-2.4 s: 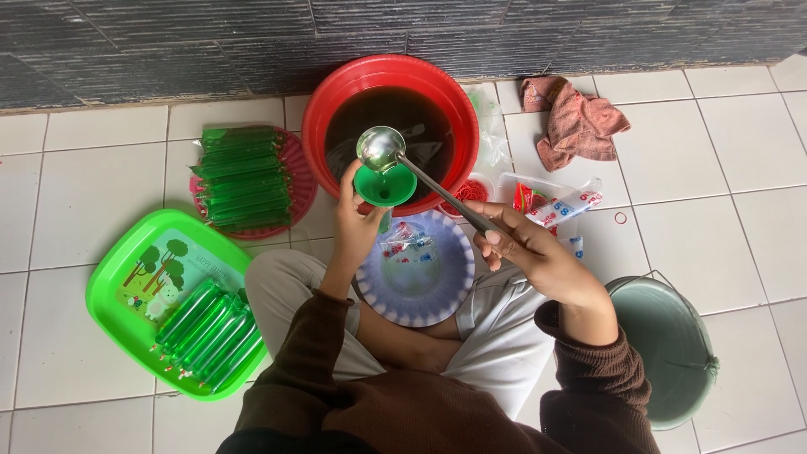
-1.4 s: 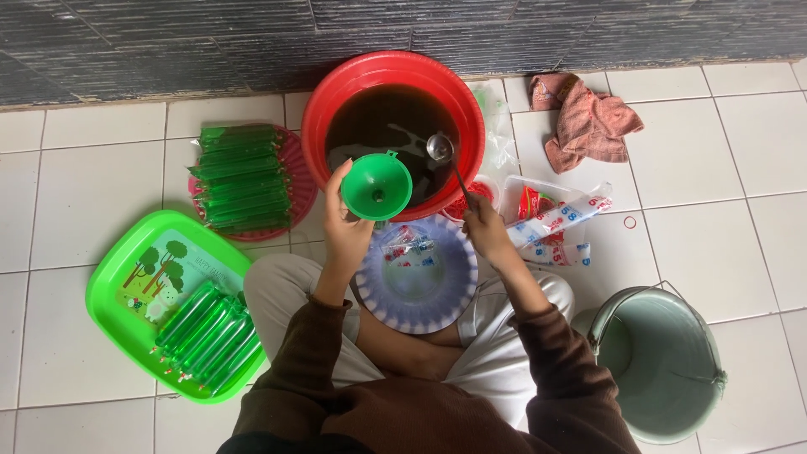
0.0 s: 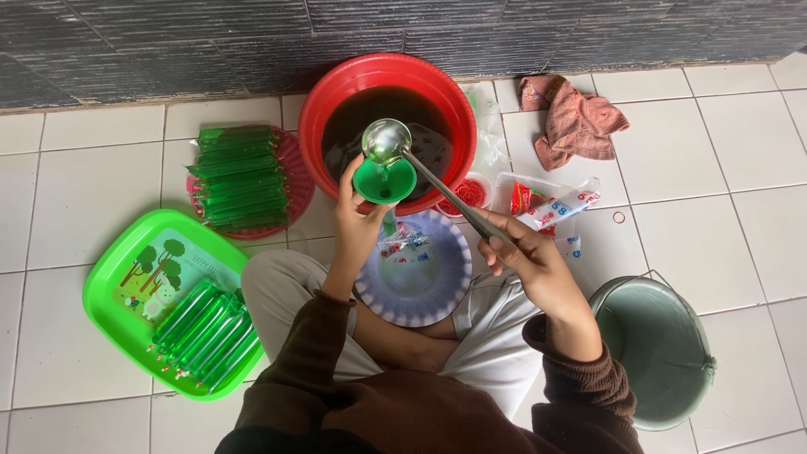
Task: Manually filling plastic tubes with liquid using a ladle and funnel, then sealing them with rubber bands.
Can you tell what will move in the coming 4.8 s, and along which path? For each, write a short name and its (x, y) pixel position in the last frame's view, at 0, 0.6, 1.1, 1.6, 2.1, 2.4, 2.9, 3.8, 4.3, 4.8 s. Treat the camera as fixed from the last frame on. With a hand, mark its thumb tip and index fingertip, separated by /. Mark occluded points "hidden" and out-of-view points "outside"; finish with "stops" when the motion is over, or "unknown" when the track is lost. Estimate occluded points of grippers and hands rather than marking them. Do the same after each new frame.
metal ladle: (435, 184) (458, 140) (453, 175) (438, 177) (428, 169) (418, 183) (436, 153) (443, 179) (436, 161) (414, 197)
green plastic funnel: (385, 180) (372, 175) (368, 174) (366, 177) (366, 180) (365, 181) (366, 178) (367, 178) (359, 179) (362, 187)
clear plastic tube of green liquid: (388, 224) (378, 215) (375, 214) (373, 216) (370, 226) stops
left hand: (397, 200)/(361, 156) (383, 194)/(343, 151) (379, 192)/(338, 151) (377, 193)/(335, 153) (381, 197)/(341, 156) (380, 196)/(338, 155) (380, 195)/(339, 153) (378, 195)/(338, 153) (373, 196)/(329, 157) (374, 200)/(330, 164)
right hand: (495, 245)/(476, 214) (501, 209)/(490, 188) (463, 197)/(464, 191) (469, 196)/(461, 192) (488, 215)/(467, 196) (492, 240)/(469, 212) (500, 218)/(482, 193) (461, 199)/(459, 193) (488, 207)/(473, 186) (495, 253)/(467, 222)

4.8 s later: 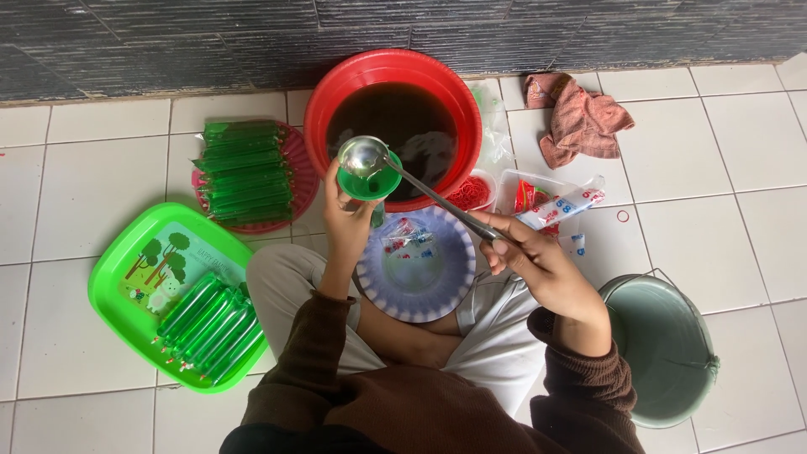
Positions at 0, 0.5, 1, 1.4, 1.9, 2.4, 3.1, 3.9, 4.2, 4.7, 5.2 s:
metal ladle: (422, 188) (448, 157) (431, 214) (414, 274) (421, 305) stops
green plastic funnel: (369, 179) (369, 174) (369, 175) (388, 199) (406, 255) (434, 242) (392, 262) stops
clear plastic tube of green liquid: (377, 216) (378, 214) (382, 217) (390, 235) (399, 257) (409, 278) (412, 268) (423, 281) (441, 285) (438, 301) (435, 277)
left hand: (382, 193)/(338, 156) (379, 191)/(334, 150) (376, 195)/(326, 154) (390, 212)/(354, 169) (402, 265)/(378, 226) (409, 273)/(375, 229) (431, 253)/(385, 183) (444, 263)/(428, 263) (448, 262)/(436, 270) (446, 271)/(438, 280) (430, 254)/(433, 264)
right hand: (503, 245)/(475, 214) (521, 243)/(504, 209) (455, 264)/(451, 241) (438, 310)/(434, 297) (426, 290)/(421, 283) (448, 268)/(458, 264) (416, 252)/(414, 240) (417, 249)/(424, 244) (455, 302)/(443, 224) (437, 272)/(413, 275) (420, 283)/(427, 266)

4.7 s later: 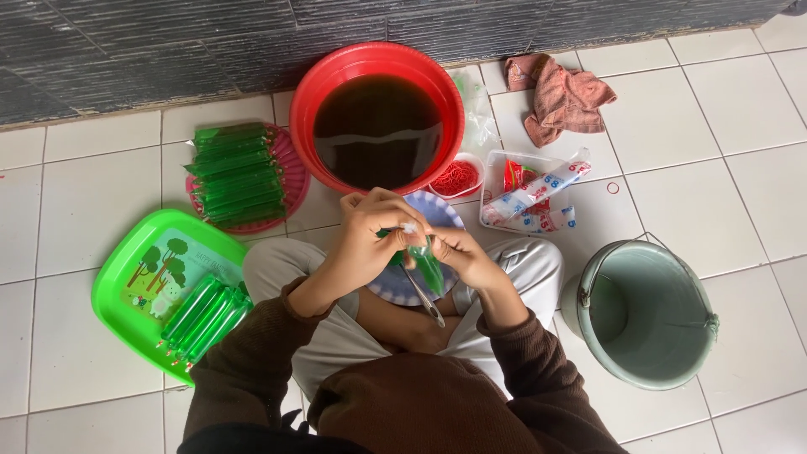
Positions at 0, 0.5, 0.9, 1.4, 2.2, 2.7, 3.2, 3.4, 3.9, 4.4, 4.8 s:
clear plastic tube of green liquid: (426, 265) (421, 241) (434, 277) (433, 300) (431, 277) (441, 293) (453, 258) (449, 214) (433, 224) (440, 235) (432, 249)
red rubber band: hidden hidden hidden hidden hidden hidden hidden hidden hidden (466, 180) (427, 217)
left hand: (430, 231)/(423, 241) (414, 218)/(417, 228) (410, 221)/(407, 235) (430, 247)/(427, 260) (422, 228)/(422, 239) (441, 240)/(438, 248) (460, 223)/(459, 235) (457, 204)/(462, 218) (448, 195)/(453, 207) (447, 200)/(449, 210) (424, 215)/(423, 221)
right hand: (424, 239)/(402, 245) (408, 250)/(414, 234) (453, 253)/(404, 243) (421, 262)/(407, 279) (417, 290)/(419, 260) (426, 267)/(422, 281) (433, 240)/(432, 238) (456, 204)/(456, 202) (447, 183)/(446, 180) (460, 175)/(464, 179) (433, 219)/(437, 213)

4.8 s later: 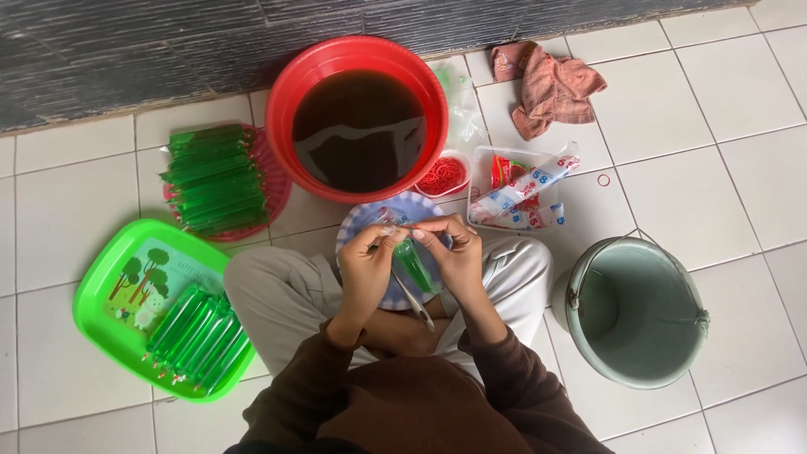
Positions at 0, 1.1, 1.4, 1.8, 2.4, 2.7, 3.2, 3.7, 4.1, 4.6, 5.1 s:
clear plastic tube of green liquid: (412, 262) (428, 325) (414, 268) (388, 267) (403, 266) (373, 346) (385, 370) (385, 269) (396, 250) (381, 230) (390, 255)
red rubber band: (407, 228) (420, 258) (414, 267) (400, 245) (389, 283) (397, 261) (396, 282) (389, 275) (383, 269) (381, 248) (385, 253)
left hand: (402, 228)/(402, 234) (430, 258)/(426, 263) (413, 239)/(413, 246) (401, 236)/(398, 242) (382, 245)/(390, 249) (383, 263)/(386, 268) (387, 285)/(394, 294) (378, 259)/(381, 267) (378, 243)/(371, 253) (359, 221)/(354, 240) (396, 237)/(397, 244)
right hand: (413, 231)/(417, 224) (416, 267)/(427, 274) (438, 324)/(438, 340) (472, 258)/(473, 271) (428, 312)/(431, 324) (451, 255)/(461, 262) (421, 276)/(437, 280) (379, 285)/(365, 271) (377, 280)/(376, 286) (414, 247)/(397, 246) (390, 252)/(385, 251)

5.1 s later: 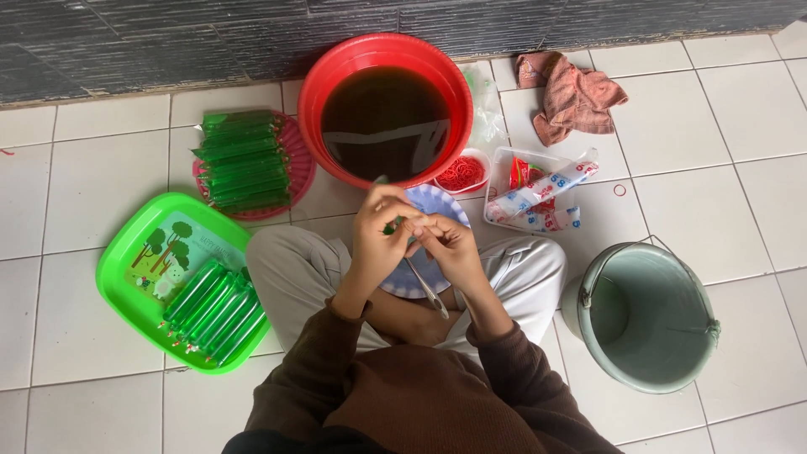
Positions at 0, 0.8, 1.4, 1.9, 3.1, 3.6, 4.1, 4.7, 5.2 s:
clear plastic tube of green liquid: (415, 231) (422, 226) (421, 220) (415, 242) (408, 220) (398, 206) (412, 231) (421, 235) (416, 255)
red rubber band: (410, 228) (418, 234) hidden hidden (395, 207) (425, 224) (420, 217) (411, 212) (413, 238)
left hand: (424, 212)/(424, 218) (411, 249)/(415, 232) (415, 252)/(409, 236) (429, 239)/(422, 222) (397, 201)/(393, 207) (421, 228)/(434, 237) (400, 217)/(393, 219) (416, 225)/(398, 210) (399, 224)/(396, 236)
right hand: (414, 230)/(409, 228) (426, 240)/(431, 238) (425, 247)/(428, 248) (420, 242)/(419, 236) (415, 251)/(413, 235) (425, 201)/(444, 164) (407, 220)/(450, 192) (442, 222)/(440, 202) (446, 249)/(430, 251)

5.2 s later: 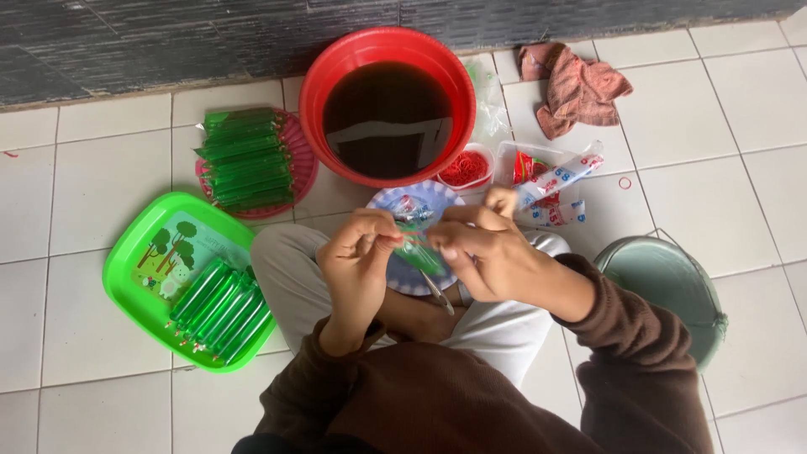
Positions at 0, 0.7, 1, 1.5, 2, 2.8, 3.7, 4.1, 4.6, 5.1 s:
clear plastic tube of green liquid: (419, 255) (424, 260) (392, 217) (407, 231) (411, 279) (404, 339) (418, 298) (409, 274) (302, 237) (224, 292)
red rubber band: (415, 237) (425, 245) (420, 237) (408, 228) hidden hidden (423, 276) hidden hidden hidden
left hand: (401, 224)/(399, 236) (417, 232)/(415, 245) (410, 241)/(423, 248) (410, 224)/(387, 220) (397, 217)/(429, 224) (436, 259)/(453, 267) (428, 275)/(424, 276) (372, 260)/(371, 259) (242, 277)/(244, 265) (187, 337)/(189, 332)
right hand: (449, 248)/(432, 250) (449, 220)/(434, 170) (440, 238)/(445, 157) (419, 235)/(443, 174) (432, 234)/(432, 200) (445, 293)/(430, 296) (453, 293)/(446, 253) (439, 253)/(410, 263) (342, 224)/(347, 199) (249, 275)/(242, 248)

